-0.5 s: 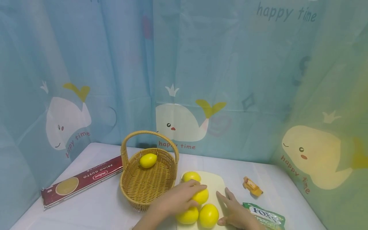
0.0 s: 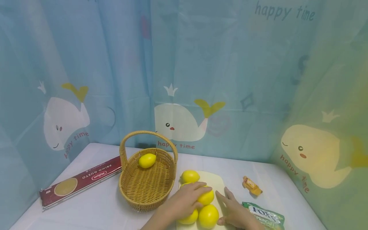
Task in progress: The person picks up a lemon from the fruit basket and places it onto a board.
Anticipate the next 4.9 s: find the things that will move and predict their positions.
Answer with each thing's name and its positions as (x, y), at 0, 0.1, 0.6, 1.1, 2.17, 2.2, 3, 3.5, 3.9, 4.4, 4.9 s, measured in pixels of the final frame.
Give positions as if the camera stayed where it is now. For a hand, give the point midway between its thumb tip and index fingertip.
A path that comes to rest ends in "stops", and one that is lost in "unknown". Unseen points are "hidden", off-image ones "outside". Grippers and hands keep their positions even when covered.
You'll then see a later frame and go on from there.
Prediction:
left hand: (215, 196) (214, 197) (215, 198) (216, 200) (216, 203) (216, 202) (215, 202) (214, 198) (207, 187) (176, 177) (160, 159)

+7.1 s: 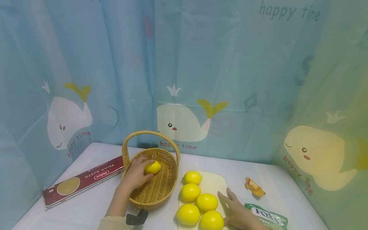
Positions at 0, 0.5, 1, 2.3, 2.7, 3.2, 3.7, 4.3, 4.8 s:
yellow lemon: (152, 167) (152, 169) (153, 172) (159, 183) (162, 186) (160, 189) (160, 188) (162, 187) (172, 191)
left hand: (161, 167) (162, 169) (164, 172) (170, 182) (173, 186) (170, 191) (170, 191) (173, 189) (183, 193)

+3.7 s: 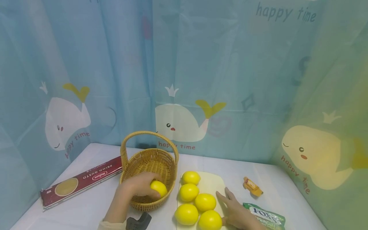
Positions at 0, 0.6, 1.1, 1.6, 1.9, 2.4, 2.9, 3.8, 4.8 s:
yellow lemon: (158, 188) (160, 187) (170, 191) (182, 195) (188, 193) (198, 188) (200, 186) (206, 180) (208, 185)
left hand: (168, 191) (171, 189) (181, 193) (193, 196) (200, 193) (208, 188) (209, 185) (216, 179) (218, 182)

